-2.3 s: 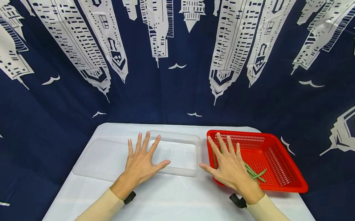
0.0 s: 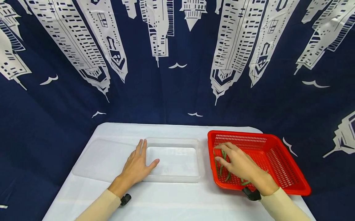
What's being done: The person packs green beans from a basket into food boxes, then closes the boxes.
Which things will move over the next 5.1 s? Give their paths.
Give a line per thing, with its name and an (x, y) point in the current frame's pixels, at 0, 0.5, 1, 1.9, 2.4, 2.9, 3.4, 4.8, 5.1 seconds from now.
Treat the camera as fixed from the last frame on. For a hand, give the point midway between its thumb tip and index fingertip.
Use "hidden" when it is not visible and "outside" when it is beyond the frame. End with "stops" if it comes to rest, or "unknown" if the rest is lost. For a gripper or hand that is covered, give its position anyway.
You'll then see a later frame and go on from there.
green bean: (224, 161) (224, 161) (224, 164) (223, 159) (214, 149) (186, 148) (166, 151) (150, 160) (150, 161)
left hand: (156, 149) (154, 149) (154, 149) (154, 149) (153, 149) (151, 155) (151, 158) stops
right hand: (218, 154) (226, 158) (227, 164) (228, 158) (219, 148) (192, 148) (172, 152) (151, 156) (156, 152)

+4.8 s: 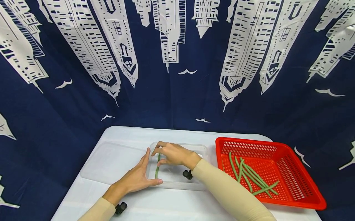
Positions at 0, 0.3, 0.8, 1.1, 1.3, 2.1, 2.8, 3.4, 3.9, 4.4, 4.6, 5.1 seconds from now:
green bean: (241, 172) (241, 172) (241, 172) (241, 172) (241, 172) (241, 172) (241, 172) (245, 175) (246, 177) (244, 171) (242, 166) (231, 162)
left hand: (159, 163) (159, 163) (160, 160) (159, 155) (158, 153) (156, 150) stops
right hand: (159, 161) (163, 157) (176, 152) (186, 149) (193, 147) (224, 146) (242, 163) (242, 168) (242, 165) (239, 156) (239, 152) (229, 148)

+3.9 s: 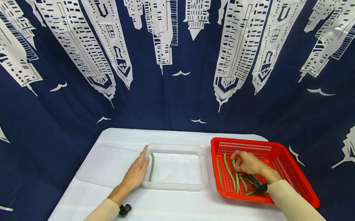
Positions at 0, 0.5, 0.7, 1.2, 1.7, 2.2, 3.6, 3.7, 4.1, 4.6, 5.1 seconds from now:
green bean: (237, 176) (235, 170) (233, 165) (222, 161) (206, 160) (189, 160) (161, 162) (161, 162) (160, 168) stops
right hand: (237, 165) (234, 156) (233, 152) (224, 148) (208, 148) (191, 147) (164, 151) (164, 152) (163, 153) (165, 153) (175, 149)

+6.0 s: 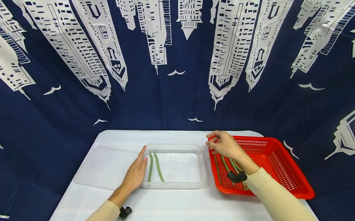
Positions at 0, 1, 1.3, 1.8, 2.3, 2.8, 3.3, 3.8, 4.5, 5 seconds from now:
green bean: (217, 169) (217, 169) (217, 169) (217, 169) (218, 170) (217, 169) (219, 163) (223, 159) (212, 156) (201, 157)
right hand: (210, 141) (220, 156) (220, 161) (221, 163) (220, 165) (220, 164) (224, 159) (227, 154) (215, 150) (204, 152)

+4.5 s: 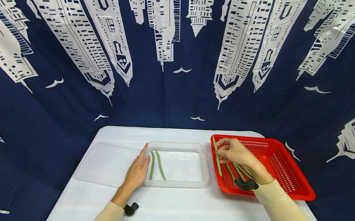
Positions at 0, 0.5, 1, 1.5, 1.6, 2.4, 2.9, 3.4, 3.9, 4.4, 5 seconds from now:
green bean: (217, 156) (205, 156) (195, 158) (185, 158) (183, 158) (171, 160) (168, 160) (163, 166) stops
right hand: (219, 150) (208, 151) (199, 153) (188, 153) (185, 153) (174, 155) (171, 155) (170, 155) (174, 155) (189, 152) (216, 148)

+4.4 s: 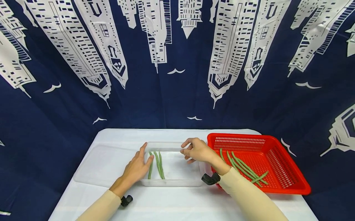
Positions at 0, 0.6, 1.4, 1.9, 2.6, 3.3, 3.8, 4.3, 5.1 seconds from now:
green bean: (225, 163) (225, 163) (225, 163) (225, 163) (224, 164) (224, 164) (224, 160) (218, 152) (193, 153)
right hand: (185, 150) (212, 146) (228, 154) (226, 159) (226, 160) (227, 159) (226, 153) (220, 145) (195, 146)

